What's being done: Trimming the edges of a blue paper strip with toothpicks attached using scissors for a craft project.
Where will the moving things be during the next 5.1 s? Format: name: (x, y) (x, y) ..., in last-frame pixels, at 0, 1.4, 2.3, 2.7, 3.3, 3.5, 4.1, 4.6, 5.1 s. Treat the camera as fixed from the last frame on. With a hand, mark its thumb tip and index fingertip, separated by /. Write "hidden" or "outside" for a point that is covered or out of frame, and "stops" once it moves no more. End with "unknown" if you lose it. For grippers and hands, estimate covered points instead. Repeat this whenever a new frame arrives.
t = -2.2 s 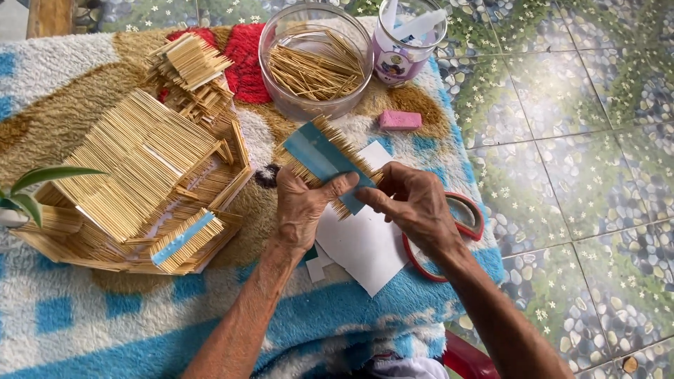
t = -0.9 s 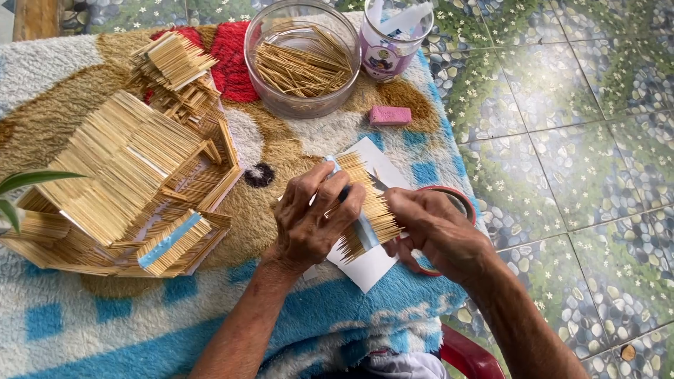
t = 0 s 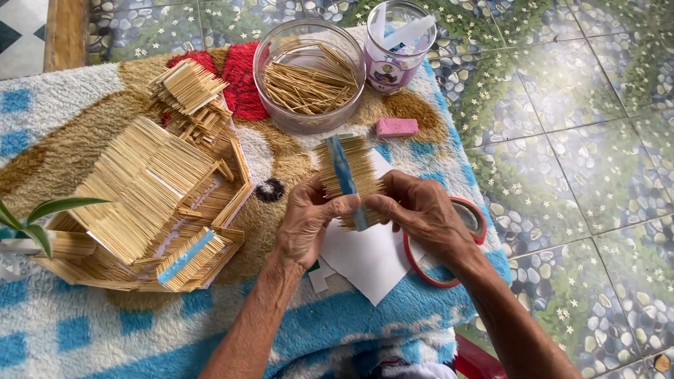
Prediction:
blue paper strip with toothpicks: (348, 181) (323, 170) (386, 188) (351, 183) (382, 201) (358, 181) (320, 182) (319, 177) (317, 176)
red-handled scissors: (428, 230) (420, 217) (433, 226) (433, 226) (433, 226) (433, 226) (433, 226) (423, 223) (430, 227)
left hand: (361, 201)/(352, 177) (338, 185)/(327, 173) (337, 181)/(348, 149) (363, 189)/(354, 167) (341, 186)/(348, 156) (344, 194)/(335, 178) (324, 196)/(332, 193) (355, 200)/(349, 204) (349, 193)/(321, 195)
right hand: (369, 200)/(373, 202) (449, 258)/(439, 227) (406, 217)/(409, 227) (372, 218)/(379, 214) (414, 190)/(413, 182) (382, 190)/(391, 178) (397, 220)/(407, 197) (442, 262)/(445, 229) (430, 271)/(460, 222)

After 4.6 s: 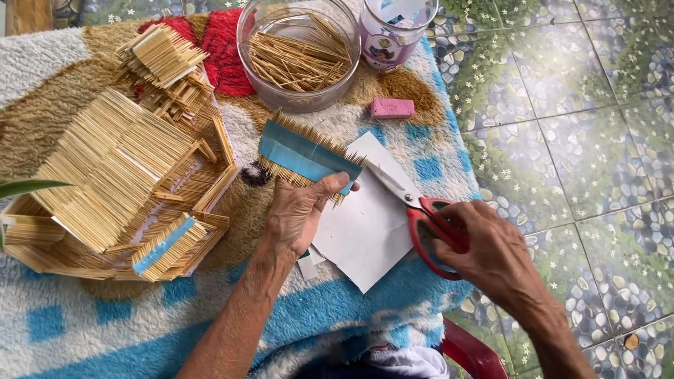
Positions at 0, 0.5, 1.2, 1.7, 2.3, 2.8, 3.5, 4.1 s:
blue paper strip with toothpicks: (309, 157) (305, 156) (300, 155) (350, 181) (354, 186) stops
red-handled scissors: (418, 207) (426, 212) (391, 197) (459, 215) (524, 310) outside outside outside
left hand: (346, 182)/(340, 186) (341, 175)/(310, 176) (338, 176)/(342, 178) (359, 210)/(343, 192) (395, 278)/(386, 235) (400, 310)/(387, 299) outside outside
right hand: (435, 247)/(438, 214) (422, 257)/(455, 207) (395, 235)/(422, 189) (447, 247)/(477, 208) (434, 281)/(489, 239) (423, 306)/(481, 285) outside/(518, 366) (530, 363)/(538, 310)

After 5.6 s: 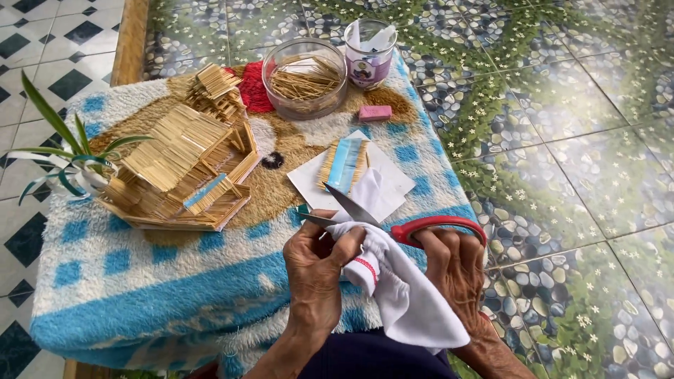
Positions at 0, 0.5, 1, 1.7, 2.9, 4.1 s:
red-handled scissors: (394, 234) (389, 249) (421, 263) (370, 292) hidden (480, 230)
white cloth with red trim: (390, 272) (371, 278) (336, 248) (344, 289) (345, 265) (366, 297)
left hand: (360, 232)/(344, 222) (330, 241)/(317, 233) (297, 237)/(293, 220) (336, 279)/(338, 253) (341, 280)/(337, 259) (385, 313)/(400, 308)
right hand: (390, 266)/(420, 237) (395, 262)/(422, 243) (465, 310)/(405, 234) (429, 324)/(380, 294) (473, 304)/(444, 266) (476, 259)/(467, 244)

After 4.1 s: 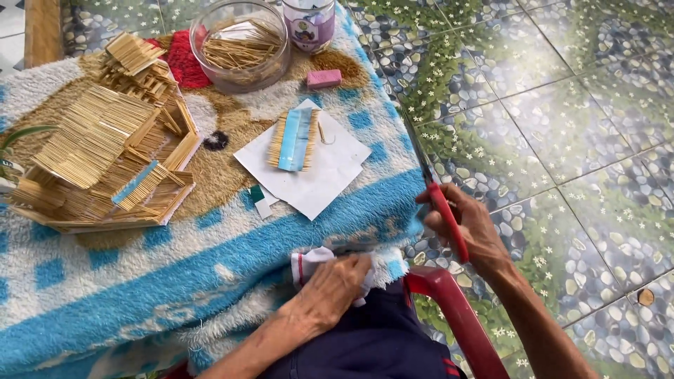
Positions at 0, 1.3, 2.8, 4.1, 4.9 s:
blue paper strip with toothpicks: (294, 139) (292, 141) (283, 135) (253, 70) (255, 75)
red-handled scissors: (432, 187) (384, 147) (376, 146) (355, 115) (330, 109)
left hand: (349, 282)/(362, 275) (271, 145)/(263, 125) (290, 133)/(268, 144) (282, 85)/(274, 88) (289, 91)/(283, 83)
right hand: (429, 216)/(421, 203) (382, 166)/(401, 151) (379, 163)/(387, 144) (345, 142)/(366, 114) (326, 130)/(341, 111)

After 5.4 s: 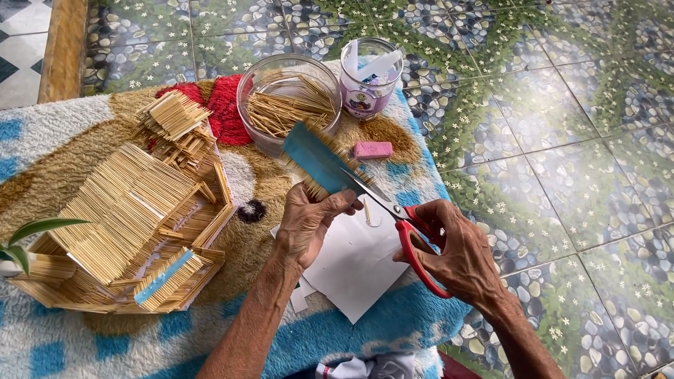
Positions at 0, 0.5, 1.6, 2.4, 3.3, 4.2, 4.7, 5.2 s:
red-handled scissors: (402, 217) (389, 215) (391, 221) (388, 223) (381, 220) (382, 219) (382, 215) (381, 212)
left hand: (355, 197)/(351, 185) (349, 194)/(335, 183) (352, 200)/(338, 183) (350, 203)/(337, 185) (352, 206)/(337, 186) (351, 209)/(338, 190) (353, 204)/(338, 184) (356, 198)/(340, 165)
right hand: (398, 241)/(411, 218) (385, 248)/(399, 214) (386, 245)/(399, 224) (381, 248)/(396, 228) (376, 246)/(388, 224) (376, 247)/(390, 222) (372, 243)/(388, 216) (374, 242)/(391, 214)

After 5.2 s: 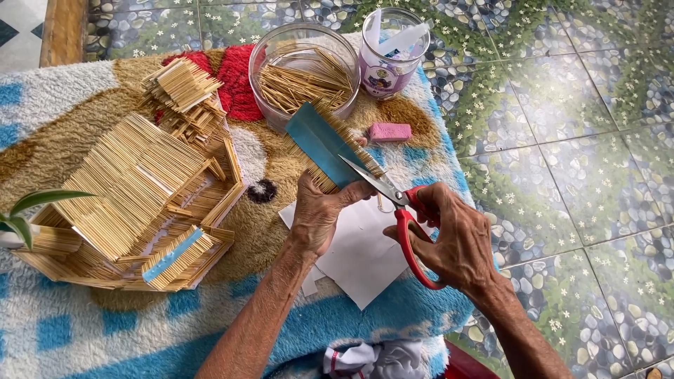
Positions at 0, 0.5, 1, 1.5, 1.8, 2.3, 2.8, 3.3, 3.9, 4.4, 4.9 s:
blue paper strip with toothpicks: (330, 147) (327, 145) (328, 147) (326, 145) (326, 146) (327, 146) (318, 150) (313, 149) (322, 148) stops
red-handled scissors: (402, 203) (398, 198) (396, 204) (396, 205) (393, 202) (396, 204) (395, 198) (419, 205) (401, 201) (397, 204) (394, 203)
left hand: (376, 187)/(360, 151) (353, 185)/(329, 158) (361, 184)/(337, 158) (367, 180)/(340, 152) (367, 180)/(338, 150) (363, 182)/(339, 158) (354, 173)/(329, 160) (352, 170)/(329, 165) (356, 179)/(333, 156) (362, 182)/(343, 163) (361, 179)/(344, 161)
right hand: (392, 235)/(413, 206) (382, 231)/(407, 196) (382, 232)/(403, 206) (383, 234)/(405, 208) (379, 236)/(402, 205) (384, 237)/(408, 208) (382, 236)/(406, 197) (403, 238)/(423, 206) (392, 233)/(408, 198) (383, 231)/(399, 205) (382, 234)/(399, 206)

